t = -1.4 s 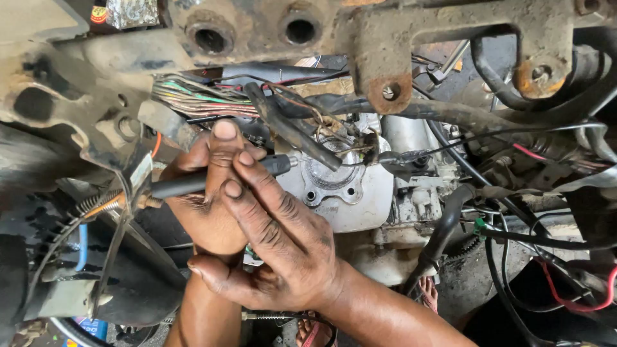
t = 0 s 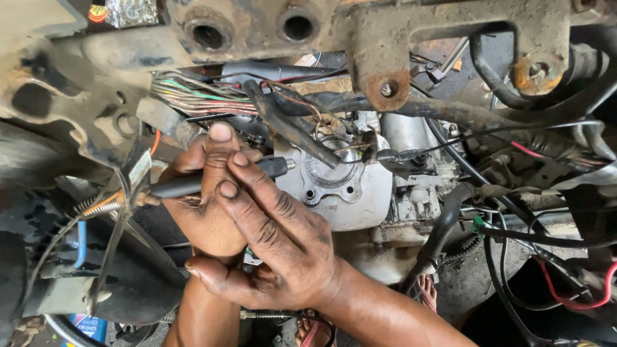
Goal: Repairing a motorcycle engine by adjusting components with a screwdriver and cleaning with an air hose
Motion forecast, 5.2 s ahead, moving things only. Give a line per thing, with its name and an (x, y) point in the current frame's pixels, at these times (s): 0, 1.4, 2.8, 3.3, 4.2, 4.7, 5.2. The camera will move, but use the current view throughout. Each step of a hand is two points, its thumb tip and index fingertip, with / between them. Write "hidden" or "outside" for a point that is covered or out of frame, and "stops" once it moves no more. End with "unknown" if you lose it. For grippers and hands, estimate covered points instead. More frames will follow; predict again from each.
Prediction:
left hand: (221, 156)/(201, 150) (227, 144)/(237, 169) (227, 158)/(209, 157) (233, 172)/(205, 163) (231, 165)/(207, 163) (229, 150)/(216, 152) (238, 174)/(205, 158)

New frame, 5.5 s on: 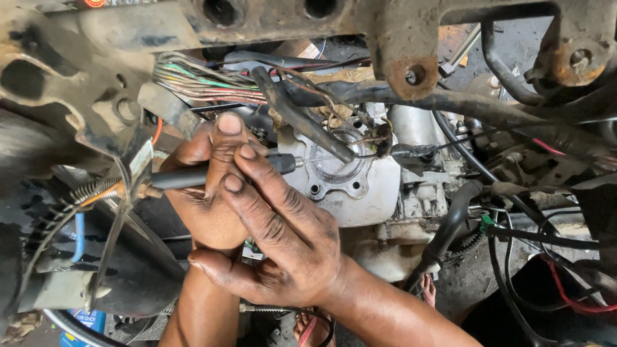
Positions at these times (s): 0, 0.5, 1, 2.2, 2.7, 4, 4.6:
left hand: (234, 147)/(211, 145) (238, 147)/(213, 142) (203, 148)/(204, 180) (202, 146)/(198, 180) (232, 149)/(208, 150) (205, 152)/(203, 164) (212, 163)/(195, 158)

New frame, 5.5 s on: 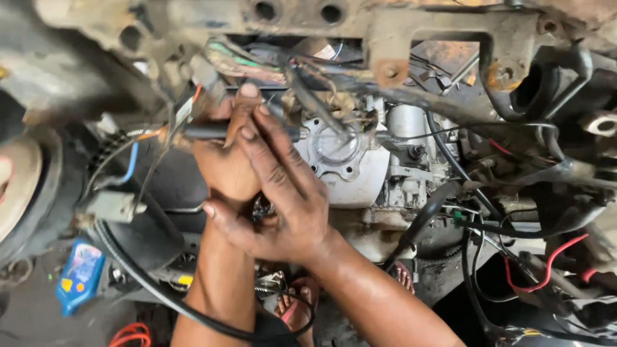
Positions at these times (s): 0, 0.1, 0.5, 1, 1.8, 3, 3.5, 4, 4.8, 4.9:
black flexible-shaft rotary tool handpiece: (221, 131) (227, 135) (225, 132) (232, 126) (226, 124) (230, 127) (238, 124) (244, 118) stops
left hand: (246, 113)/(235, 138) (252, 102)/(249, 115) (246, 96)/(242, 110) (251, 95)/(248, 135) (254, 109)/(270, 115) (251, 95)/(265, 97) (260, 91)/(274, 114) (262, 89)/(264, 108) (255, 102)/(246, 105) (259, 91)/(261, 111)
right hand: (213, 198)/(249, 130) (221, 202)/(254, 140) (218, 205)/(255, 140) (227, 200)/(262, 134) (227, 200)/(256, 132) (229, 198)/(258, 131) (231, 193)/(263, 127) (240, 186)/(273, 121) (245, 184)/(277, 121) (245, 182)/(282, 119)

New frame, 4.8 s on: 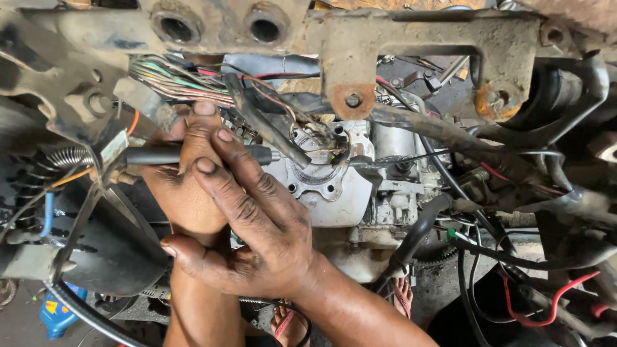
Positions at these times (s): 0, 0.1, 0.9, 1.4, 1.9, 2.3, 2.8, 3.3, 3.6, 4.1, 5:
left hand: (195, 129)/(185, 132) (200, 115)/(204, 140) (199, 116)/(199, 148) (199, 116)/(207, 148) (204, 121)/(204, 138) (203, 118)/(209, 152) (206, 118)/(211, 147) (206, 126)/(215, 129) (202, 119)/(213, 150) (201, 116)/(209, 153) (206, 115)/(218, 147)
right hand: (174, 237)/(203, 165) (174, 235)/(207, 164) (171, 237)/(204, 165) (174, 239)/(204, 166) (175, 233)/(205, 169) (180, 233)/(211, 166) (181, 235)/(209, 168) (184, 233)/(213, 166) stops

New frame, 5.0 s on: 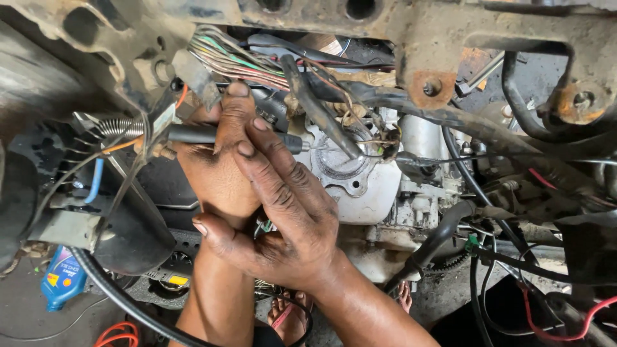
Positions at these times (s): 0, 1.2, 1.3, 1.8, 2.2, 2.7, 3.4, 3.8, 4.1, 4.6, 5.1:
black flexible-shaft rotary tool handpiece: (209, 135) (209, 130) (209, 129) (207, 129) (207, 130) (205, 131) (202, 134) (202, 131) (199, 129) stops
left hand: (234, 94)/(244, 129) (229, 88)/(244, 131) (233, 88)/(240, 122) (226, 83)/(242, 128) (232, 89)/(239, 124) (223, 86)/(237, 133) (228, 100)/(223, 112) (233, 99)/(236, 111) (230, 98)/(220, 107) (231, 92)/(245, 91) (230, 95)/(248, 90)

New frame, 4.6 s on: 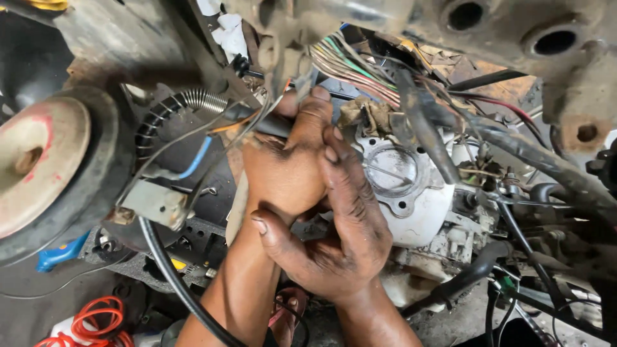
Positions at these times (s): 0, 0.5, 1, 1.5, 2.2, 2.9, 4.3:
left hand: (318, 102)/(328, 103) (318, 105)/(331, 103) (322, 103)/(330, 113) (321, 107)/(328, 132) (314, 102)/(298, 118) (315, 96)/(309, 125) (311, 108)/(319, 109)
right hand: (262, 213)/(326, 158) (267, 214)/(329, 158) (271, 214)/(332, 157) (273, 215)/(335, 158) (274, 209)/(336, 153) (277, 205)/(334, 153) (281, 208)/(342, 155)

